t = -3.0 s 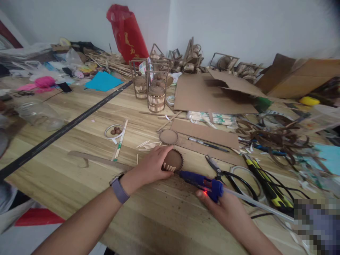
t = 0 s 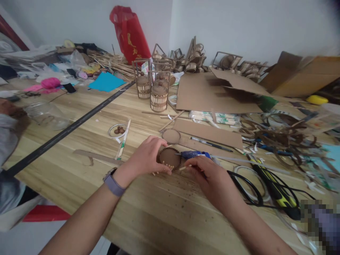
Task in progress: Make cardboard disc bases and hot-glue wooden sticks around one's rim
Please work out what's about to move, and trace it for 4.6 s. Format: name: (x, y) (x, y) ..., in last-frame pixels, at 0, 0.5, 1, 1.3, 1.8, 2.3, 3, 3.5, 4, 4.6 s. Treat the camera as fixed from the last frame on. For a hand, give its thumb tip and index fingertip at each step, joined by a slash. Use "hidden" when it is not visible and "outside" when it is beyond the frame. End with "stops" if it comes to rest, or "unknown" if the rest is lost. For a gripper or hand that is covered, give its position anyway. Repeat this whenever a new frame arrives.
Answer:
blue hot glue gun: (199, 155) (199, 155) (199, 155) (199, 155) (199, 155) (199, 155) (202, 159) (221, 159) (214, 172) (205, 178)
short wooden stick: (184, 168) (175, 170) (174, 169) (175, 169) hidden hidden hidden hidden hidden hidden
left hand: (173, 174)/(168, 148) (167, 176)/(168, 154) (166, 174)/(169, 155) (168, 174)/(169, 156) (167, 174)/(169, 156) (170, 173)/(171, 156) (170, 169)/(178, 146) stops
right hand: (190, 166)/(184, 169) (180, 167)/(174, 170) (178, 166)/(172, 167) (177, 168)/(171, 166) (178, 169)/(173, 169) (181, 168)/(178, 158) (206, 170)/(206, 168) (214, 173)/(218, 173) (203, 180)/(201, 177) (197, 183)/(193, 179)

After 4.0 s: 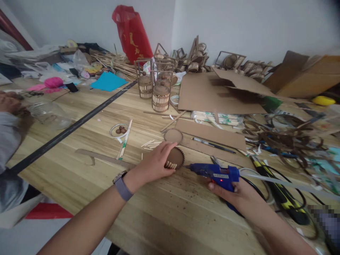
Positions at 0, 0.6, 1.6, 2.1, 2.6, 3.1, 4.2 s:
blue hot glue gun: (217, 174) (207, 180) (207, 180) (210, 169) (205, 165) (201, 161) (215, 176)
left hand: (171, 168)/(179, 144) (172, 168)/(179, 146) (172, 168)/(179, 146) (173, 173)/(177, 145) (151, 145)/(153, 148) (144, 150)/(146, 154) (173, 158)/(172, 140)
right hand: (206, 182)/(203, 179) (199, 185)/(195, 181) (198, 186)/(195, 179) (200, 176)/(200, 176) unknown

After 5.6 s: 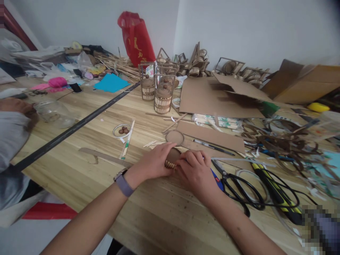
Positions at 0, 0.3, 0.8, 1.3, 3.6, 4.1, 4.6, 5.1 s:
blue hot glue gun: (214, 176) (214, 176) (214, 176) (214, 176) (214, 176) (214, 176) (214, 176) (204, 163)
left hand: (170, 169)/(178, 145) (171, 168)/(179, 145) (171, 168)/(179, 147) (173, 169)/(180, 148) (171, 166)/(178, 139) (161, 143)/(161, 146) (162, 138)/(166, 136) (182, 179)/(182, 141)

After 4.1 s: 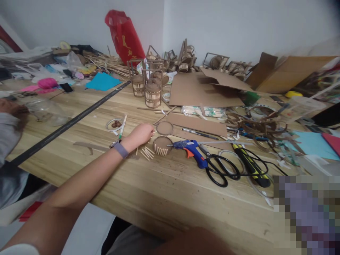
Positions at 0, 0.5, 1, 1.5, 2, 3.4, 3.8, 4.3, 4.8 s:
blue hot glue gun: (191, 147) (191, 147) (189, 146) (194, 146) (197, 148) (192, 154) stops
left hand: (152, 134)/(152, 136) (152, 128)/(156, 126) (170, 161)/(169, 128) (166, 155)/(169, 130) (164, 155)/(167, 131) stops

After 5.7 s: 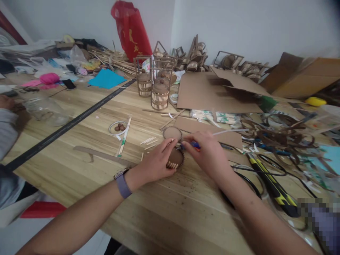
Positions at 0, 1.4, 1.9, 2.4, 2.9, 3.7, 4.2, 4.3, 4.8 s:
blue hot glue gun: (195, 144) (195, 144) (195, 144) (195, 144) (195, 144) (200, 139) (223, 161) (219, 163) (207, 164)
short wooden stick: (178, 145) (177, 166) (178, 166) (178, 166) hidden hidden hidden hidden hidden
left hand: (172, 167)/(179, 141) (174, 168)/(177, 148) (173, 167)/(177, 148) (174, 167)/(178, 148) (171, 169)/(178, 148) (170, 166)/(177, 143) stops
right hand: (184, 142)/(184, 141) (180, 165)/(176, 167) (180, 166)/(177, 167) (181, 165)/(178, 168) (192, 156)/(187, 149) (207, 146)/(203, 144) (210, 169)/(213, 170) (207, 173)/(206, 171) (201, 168)/(203, 175)

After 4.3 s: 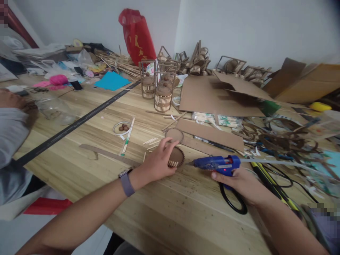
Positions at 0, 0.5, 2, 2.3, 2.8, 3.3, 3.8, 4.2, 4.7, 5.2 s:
blue hot glue gun: (220, 164) (209, 165) (207, 169) (207, 169) (208, 169) (206, 160) (202, 157) (203, 158) (200, 155) (200, 155)
short wooden stick: hidden hidden hidden hidden hidden hidden hidden hidden (192, 165) (183, 170)
left hand: (172, 166)/(180, 143) (171, 165)/(179, 142) (172, 166)/(177, 142) (172, 166)/(177, 142) (172, 166)/(177, 142) (173, 154)/(170, 134) (146, 142)/(147, 145) (174, 150)/(174, 152) (184, 177)/(182, 143) (175, 179)/(180, 143)
right hand: (208, 173)/(208, 172) (202, 168)/(205, 176) (200, 173)/(198, 172) (200, 173)/(197, 172) (201, 172)/(199, 172) (205, 160)/(205, 169) (207, 162)/(204, 163) (203, 162)/(198, 155) (197, 163)/(190, 165) (187, 166)/(183, 170)

